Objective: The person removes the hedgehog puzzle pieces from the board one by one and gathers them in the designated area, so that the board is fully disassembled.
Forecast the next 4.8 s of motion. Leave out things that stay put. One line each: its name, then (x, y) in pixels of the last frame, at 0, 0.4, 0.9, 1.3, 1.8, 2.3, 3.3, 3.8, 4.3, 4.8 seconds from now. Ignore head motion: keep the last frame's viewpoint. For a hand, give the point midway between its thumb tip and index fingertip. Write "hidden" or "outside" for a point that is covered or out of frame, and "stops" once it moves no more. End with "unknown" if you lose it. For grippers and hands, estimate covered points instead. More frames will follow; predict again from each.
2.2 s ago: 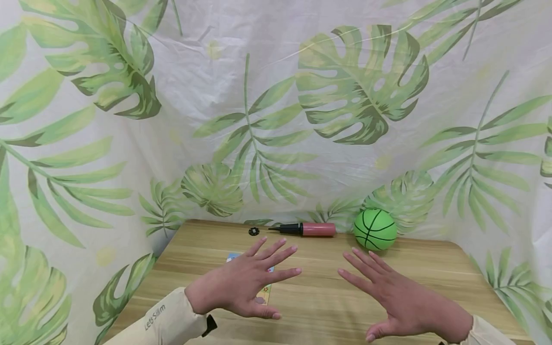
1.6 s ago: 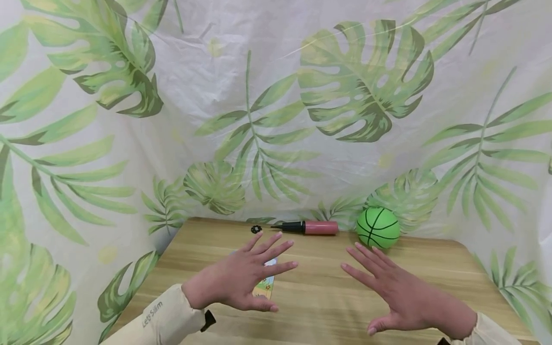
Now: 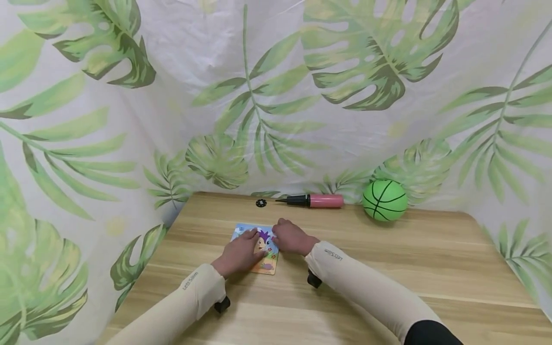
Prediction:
puzzle piece with pink butterfly and sky: (272, 235) (271, 235) (270, 233) (269, 233) (307, 228) (351, 241) stops
left hand: (252, 242) (254, 240) (254, 240) (254, 241) (255, 241) (255, 241) (240, 233) stops
right hand: (265, 236) (263, 230) (261, 231) (261, 227) (299, 223) (340, 236) (258, 217) (249, 230) (246, 223) (253, 220)

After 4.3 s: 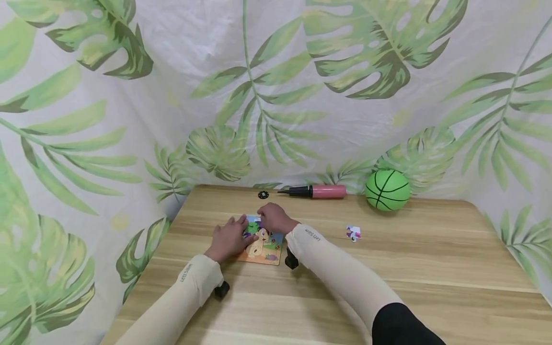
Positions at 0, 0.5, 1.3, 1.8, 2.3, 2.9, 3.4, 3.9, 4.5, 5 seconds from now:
puzzle piece with purple spikes and green treetop: (258, 222) (268, 222) (331, 228) stops
puzzle piece with blue sky and green foliage: (249, 221) (249, 221) (249, 221) (249, 221) (249, 221) (242, 223) (243, 224) (245, 224) (293, 217) (306, 226)
left hand: (243, 227) (243, 227) (243, 228) (243, 229) (230, 223) (232, 228) unknown
right hand: (249, 216) (256, 213) (317, 221) (314, 218) (263, 207) (239, 219) (237, 220) (235, 219) (282, 211) (295, 218)

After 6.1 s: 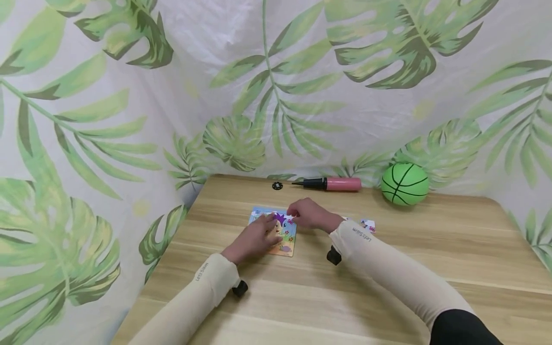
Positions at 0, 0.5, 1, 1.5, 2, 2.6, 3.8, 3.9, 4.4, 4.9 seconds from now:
puzzle piece with hedgehog face and blue edge: (287, 233) (285, 233) (284, 233) (283, 229) (348, 229) (366, 242) stops
left hand: (269, 227) (271, 230) (271, 230) (271, 231) (272, 232) (272, 231) (255, 228) stops
right hand: (280, 217) (272, 227) (272, 226) (276, 222) (336, 221) (357, 232) (265, 223) (265, 225) (262, 224) (261, 220)

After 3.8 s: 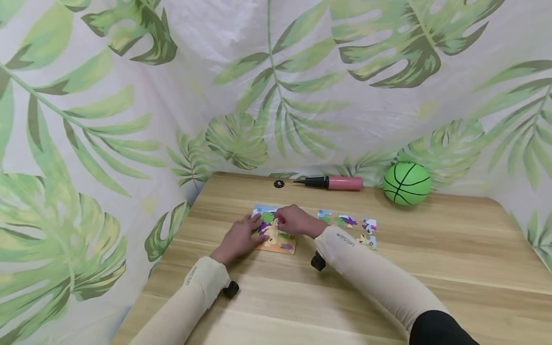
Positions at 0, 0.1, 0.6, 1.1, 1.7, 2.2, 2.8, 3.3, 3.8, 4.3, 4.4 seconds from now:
puzzle piece with beige hedgehog body: (273, 231) (273, 231) (272, 230) (272, 228) (322, 224) (340, 236) stops
puzzle piece with purple spikes and grass edge: (260, 228) (260, 228) (260, 228) (260, 228) (260, 228) (260, 228) (260, 228) (260, 228) (257, 228) (265, 227) (273, 223)
right hand: (267, 221) (266, 224) (264, 222) (263, 218) (311, 212) (331, 222) (316, 202) (262, 212) (250, 219) (259, 217) (266, 215)

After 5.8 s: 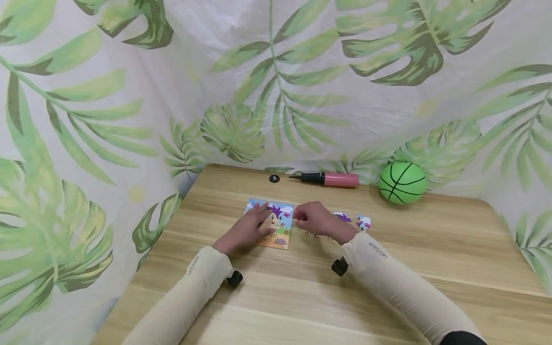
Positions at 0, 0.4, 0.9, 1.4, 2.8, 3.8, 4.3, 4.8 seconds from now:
puzzle piece with rock on orange ground: (280, 241) (280, 239) (281, 238) (281, 237) (363, 257) stops
puzzle piece with hedgehog belly and orange ground: (267, 241) (267, 241) (267, 241) (267, 241) (267, 241) (265, 235) (267, 235) (307, 215)
right hand: (284, 219) (266, 229) (266, 230) (268, 232) (352, 241) (259, 230) (254, 228) (295, 213)

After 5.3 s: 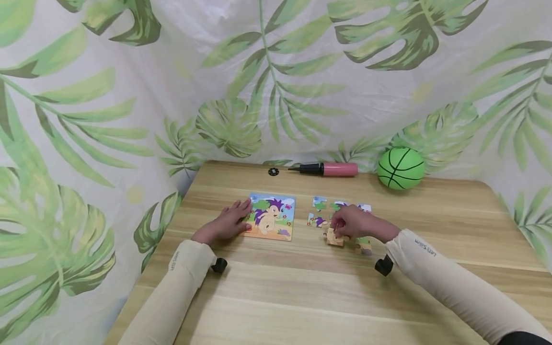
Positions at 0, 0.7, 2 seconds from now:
right hand: (324, 231) (299, 215) (243, 222)

